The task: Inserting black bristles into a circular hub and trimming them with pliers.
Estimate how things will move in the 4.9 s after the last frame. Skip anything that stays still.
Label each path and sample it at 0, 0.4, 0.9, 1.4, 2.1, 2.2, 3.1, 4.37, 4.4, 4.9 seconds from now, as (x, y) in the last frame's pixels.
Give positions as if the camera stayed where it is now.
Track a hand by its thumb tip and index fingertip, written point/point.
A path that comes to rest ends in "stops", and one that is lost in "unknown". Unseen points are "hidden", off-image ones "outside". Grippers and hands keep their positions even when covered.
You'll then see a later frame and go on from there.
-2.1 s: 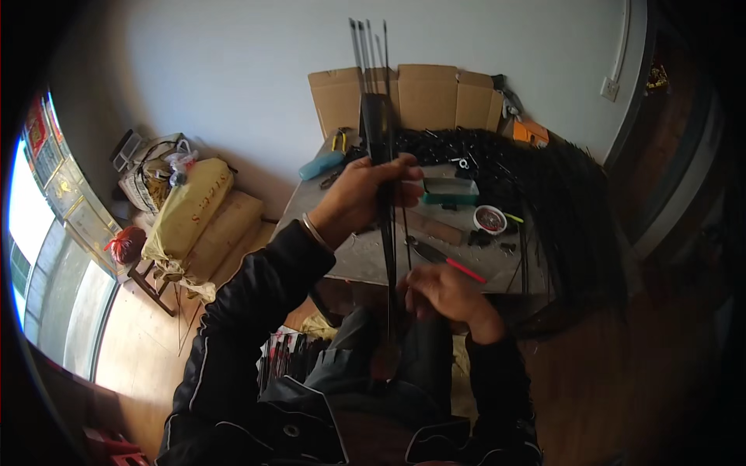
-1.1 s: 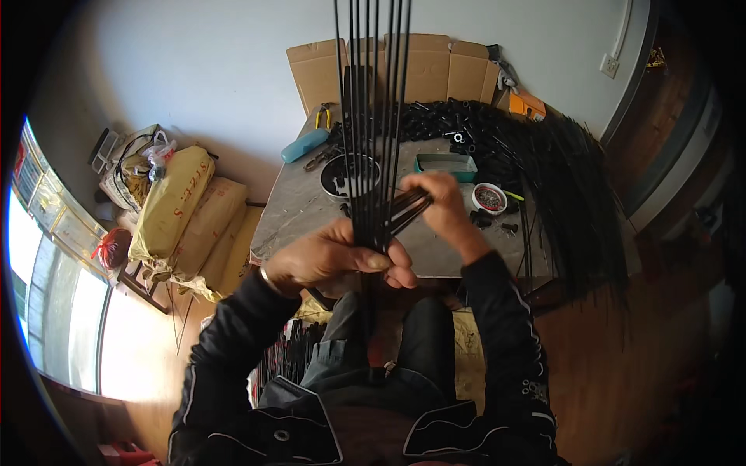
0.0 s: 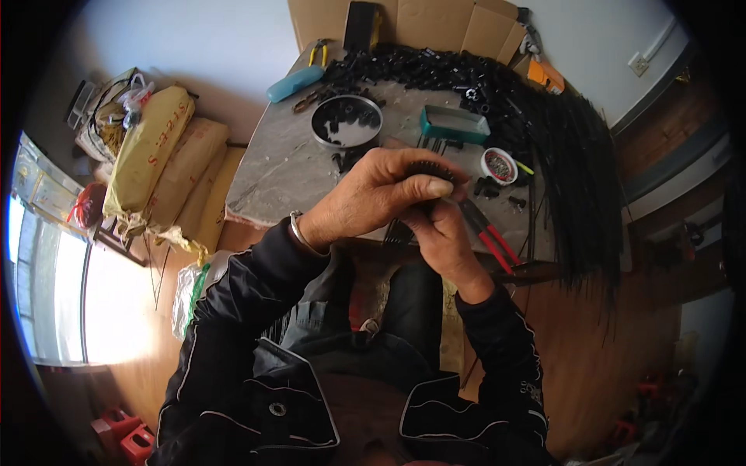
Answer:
bundle of long black ribs: (417, 192) (426, 178) (421, 174) (416, 178) (420, 182) (421, 182) (430, 188) (420, 183) (421, 183) (422, 200)
left hand: (447, 188)/(460, 170) (447, 195)/(456, 179) (441, 189)/(447, 178) (438, 178)/(445, 173) unknown
right hand: (403, 208)/(392, 204) (453, 118)/(449, 117) (453, 122)/(455, 120) (477, 187)/(472, 177) (484, 196)/(468, 174) (482, 196)/(469, 173) (484, 188)/(477, 177) (412, 180)/(431, 136) (410, 178)/(427, 136) (443, 142)/(446, 138)

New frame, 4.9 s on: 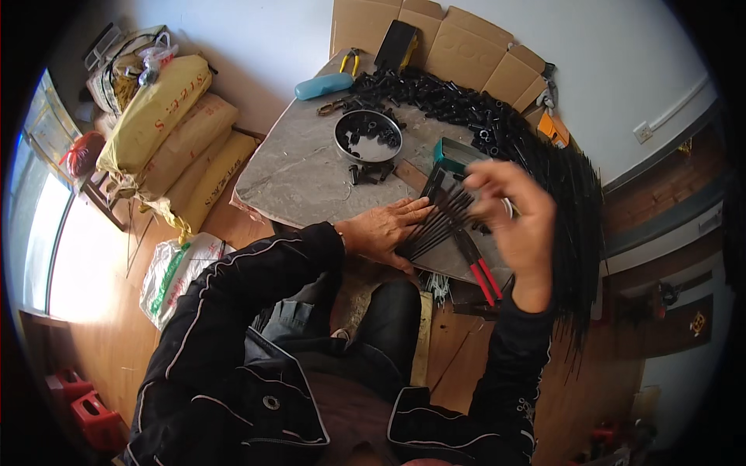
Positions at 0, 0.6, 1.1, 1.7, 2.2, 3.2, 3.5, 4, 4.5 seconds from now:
bundle of long black ribs: (429, 227) (426, 229) (426, 248) (425, 245) (431, 240) (432, 237) (431, 238) hidden hidden
left hand: (409, 273)/(429, 223) (412, 281)/(433, 236) (412, 290)/(435, 241) (413, 289)/(436, 239) (416, 289)/(436, 227) (411, 294)/(430, 234) (409, 296)/(431, 236) unknown
right hand: (479, 184)/(480, 180) (441, 166)/(454, 162) (453, 165)/(456, 165) (461, 169)/(464, 167) (445, 174)/(447, 172) (484, 153)/(488, 153) (473, 202)/(470, 194) (477, 209)/(476, 201) (476, 210)/(475, 202)

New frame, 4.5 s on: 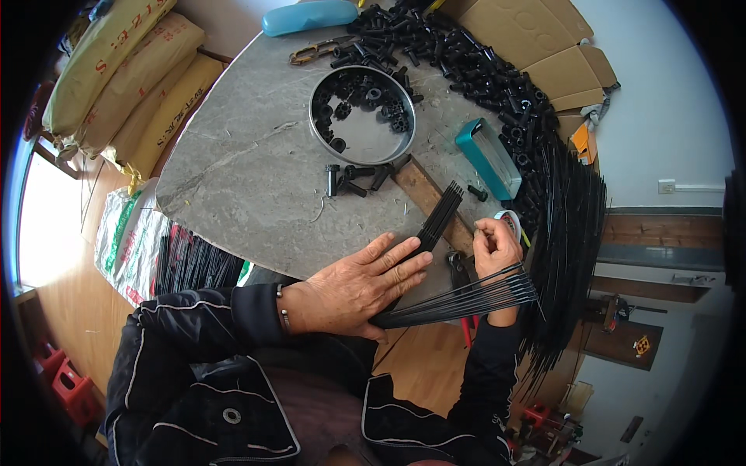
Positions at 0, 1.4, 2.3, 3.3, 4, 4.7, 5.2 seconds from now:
thin metal wire: hidden (537, 295) hidden hidden (529, 311) hidden hidden
right hand: (482, 233)/(484, 223) (482, 234)/(483, 224) (482, 216)/(484, 208) (489, 155)/(492, 153) (484, 233)/(482, 223) (489, 230)/(486, 221) (491, 228)/(487, 219)

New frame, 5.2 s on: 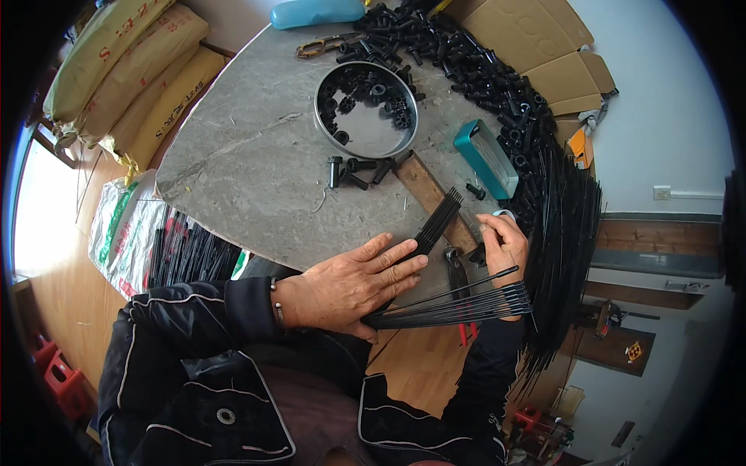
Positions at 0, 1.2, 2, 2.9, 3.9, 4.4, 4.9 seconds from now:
bundle of long black ribs: hidden hidden hidden (379, 268) (453, 283) (335, 307) (404, 401)
right hand: (488, 227)/(485, 217) (484, 222)/(481, 213) (474, 209)/(472, 200) (354, 376)/(339, 372) (326, 315)/(333, 287) (284, 354)/(284, 349) (515, 422)/(505, 367)

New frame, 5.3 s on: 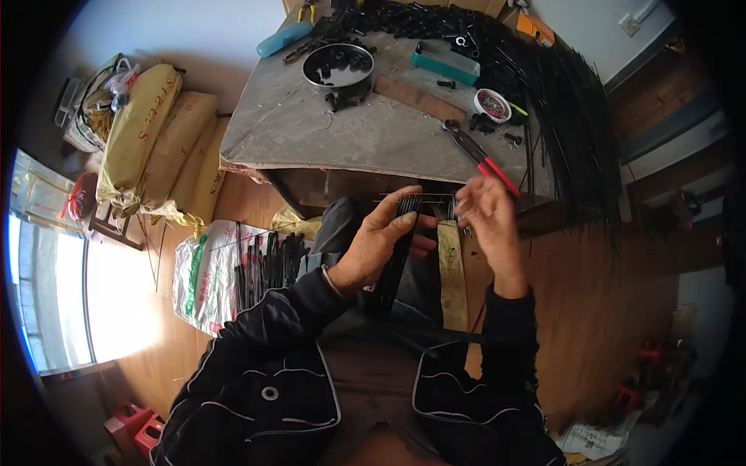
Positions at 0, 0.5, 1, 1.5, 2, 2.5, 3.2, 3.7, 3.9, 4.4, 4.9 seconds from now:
bundle of long black ribs: (396, 250) (400, 247) (400, 251) (421, 229) (417, 228) (415, 225) (410, 224) (407, 232) (397, 237) (378, 251) (376, 249)
black plastic hub: hidden hidden hidden hidden hidden hidden hidden (402, 93) (368, 173) (349, 167) (350, 163)
thin metal wire: (414, 202) hidden hidden hidden hidden hidden hidden hidden (421, 198) (397, 202) (396, 202)
left hand: (411, 213)/(419, 193) (413, 207)/(426, 197) (404, 172)/(399, 143) (448, 37)/(453, 33) (416, 14)/(415, 11) (432, 39)/(425, 37) (400, 40)/(392, 34) (406, 111)/(403, 109) (382, 193)/(386, 192) (366, 174)/(374, 166) (371, 170)/(373, 166)
right hand: (468, 195)/(467, 180) (452, 201)/(445, 203) (403, 226)/(388, 219) (410, 226)/(399, 215) (410, 225)/(395, 216) (408, 224)/(395, 216) (402, 221)/(389, 216) (408, 214)/(398, 207) (400, 212)/(389, 209) (381, 218)/(370, 219) (380, 218)/(372, 222)

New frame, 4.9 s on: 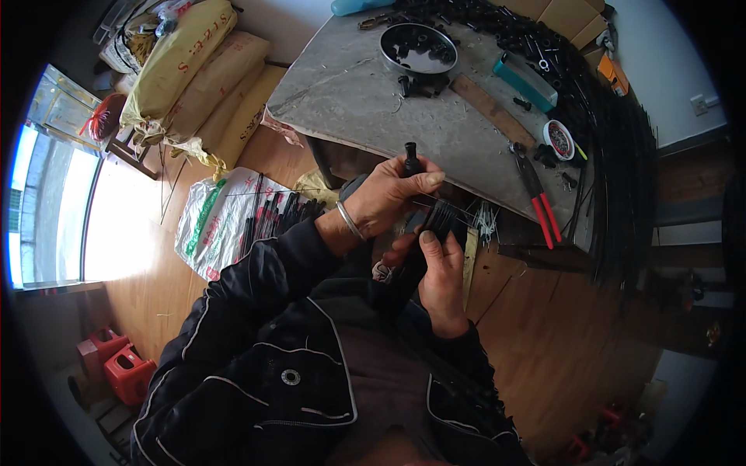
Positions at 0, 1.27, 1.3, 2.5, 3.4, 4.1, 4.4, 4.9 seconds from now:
bundle of long black ribs: (414, 259) (424, 254) (423, 254) (407, 259) (414, 269) (412, 272) stops
black plastic hub: (411, 161) (386, 171) (387, 177) (388, 192) (441, 155) (454, 176) stops
left hand: (433, 176)/(435, 172) (418, 187)/(423, 182) (417, 195)/(421, 188) (421, 210)/(424, 198) (436, 131)/(457, 154) (457, 171)/(470, 182) (455, 166)/(473, 171) (450, 172)/(472, 174)
right hand: (427, 229)/(417, 229) (431, 228)/(421, 227) (430, 229)/(421, 227) (407, 236)/(399, 239) (419, 227)/(427, 206) (424, 225)/(426, 215) (427, 224)/(429, 220) (433, 220)/(434, 221)

